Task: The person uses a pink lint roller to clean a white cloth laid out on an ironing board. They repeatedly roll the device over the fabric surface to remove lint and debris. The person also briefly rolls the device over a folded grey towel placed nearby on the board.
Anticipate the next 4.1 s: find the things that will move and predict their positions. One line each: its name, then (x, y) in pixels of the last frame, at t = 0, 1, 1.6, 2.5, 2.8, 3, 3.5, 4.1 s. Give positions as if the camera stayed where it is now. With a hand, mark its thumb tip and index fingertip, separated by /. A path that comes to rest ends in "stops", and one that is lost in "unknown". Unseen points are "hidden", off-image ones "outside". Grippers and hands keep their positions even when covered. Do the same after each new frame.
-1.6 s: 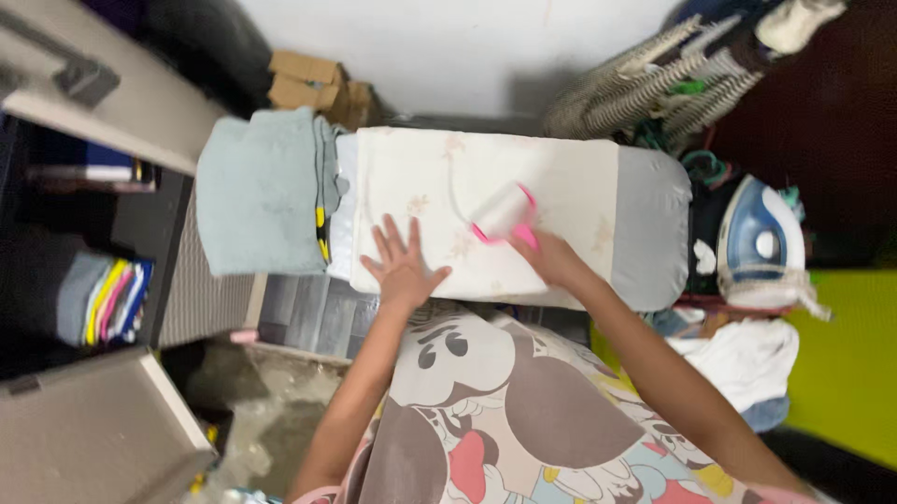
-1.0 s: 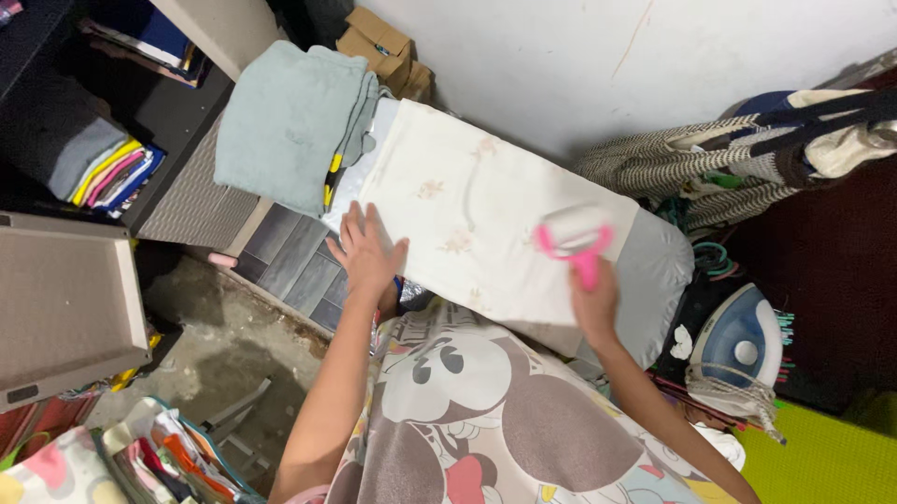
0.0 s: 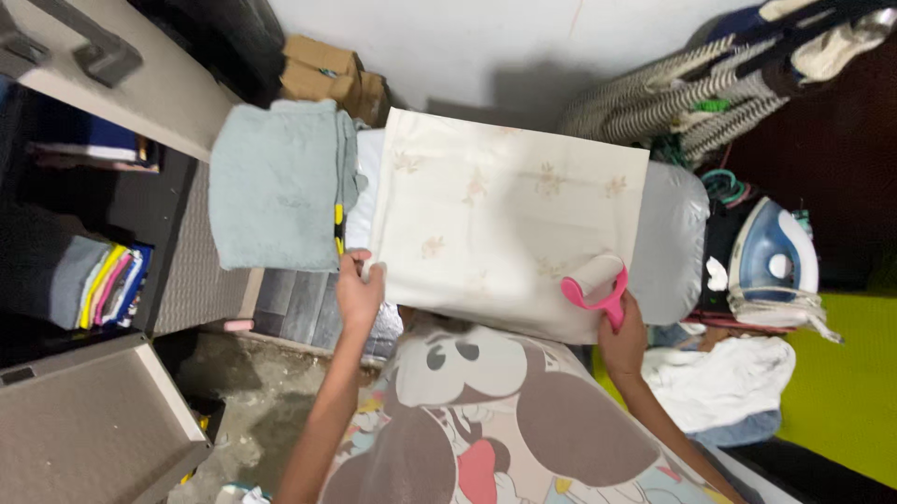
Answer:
pink lint roller: (598, 287) (431, 145) (479, 197) (484, 177) (492, 201) (546, 274) (446, 136) (563, 223)
left hand: (378, 265)/(365, 256) (472, 260)/(417, 208) (463, 254)/(401, 178) (457, 260)/(414, 175) (444, 262)/(417, 187) (441, 270)/(409, 181) (459, 252)/(414, 218) (468, 253)/(394, 211)
right hand: (606, 314)/(625, 286) (434, 162)/(457, 160) (483, 216)/(504, 216) (482, 191)/(495, 196) (496, 216)/(515, 220) (548, 295)/(564, 301) (456, 157)/(472, 166) (576, 240)/(591, 234)

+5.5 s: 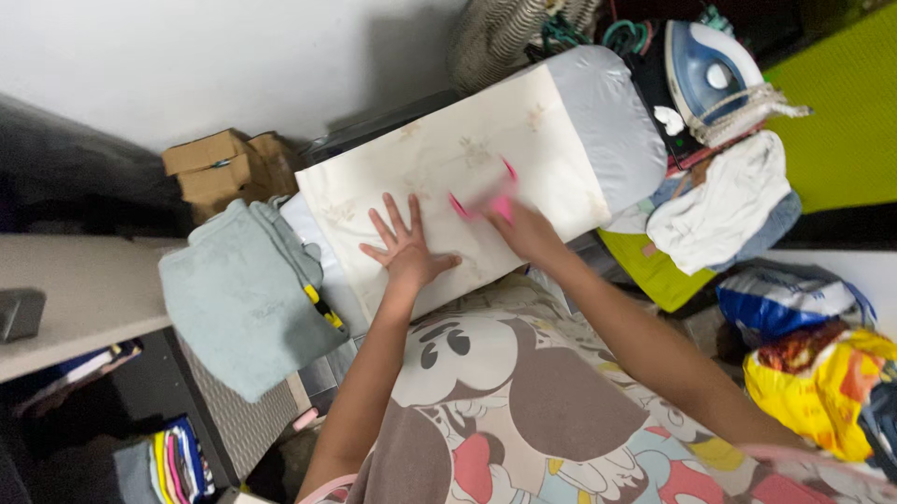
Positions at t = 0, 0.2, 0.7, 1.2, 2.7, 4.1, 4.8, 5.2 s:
pink lint roller: (488, 196) (535, 255) (456, 143) (549, 227) (626, 219) (609, 108) stops
white floral cloth: (451, 193) (451, 193) (451, 193) (451, 193) (451, 193) (423, 178) (440, 193) (469, 192)
left hand: (461, 266)/(409, 196) (463, 260)/(407, 192) (462, 268)/(407, 208) (486, 240)/(412, 210) (492, 238)/(420, 203) (269, 162)/(253, 154) (353, 250)/(326, 220) (356, 231)/(343, 198)
right hand: (485, 212)/(496, 210) (537, 282)/(542, 289) (454, 159)/(483, 176) (554, 246)/(559, 236) (609, 232)/(607, 230) (504, 15)/(513, 9) (565, 171)/(582, 166) (603, 175)/(618, 172)

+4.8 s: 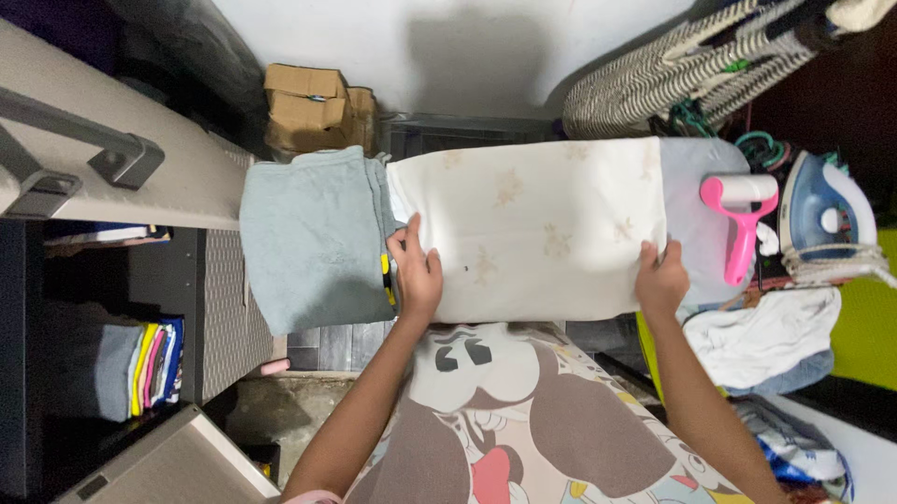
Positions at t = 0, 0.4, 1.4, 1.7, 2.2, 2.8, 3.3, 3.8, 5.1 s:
pink lint roller: (741, 210) (741, 210) (664, 272) (557, 334) (587, 358) (475, 264) (503, 276) (543, 328) (469, 228)
white floral cloth: (533, 230) (557, 235) (569, 252) (576, 252) (570, 271) (575, 261) (572, 251) (561, 247) (589, 245)
left hand: (431, 256)/(415, 219) (440, 239)/(442, 204) (439, 292)/(434, 295) (437, 290)/(433, 293) (433, 301)/(433, 309) (438, 290)/(438, 301) (443, 284)/(444, 288) (444, 285)/(442, 279) (453, 273)/(450, 277)
right hand: (647, 245)/(664, 245) (679, 259)/(693, 260) (650, 269)/(659, 256) (546, 312)/(550, 283) (591, 346)/(592, 318) (476, 262)/(491, 251) (506, 278)/(523, 264) (549, 337)/(557, 322) (468, 234)/(486, 226)

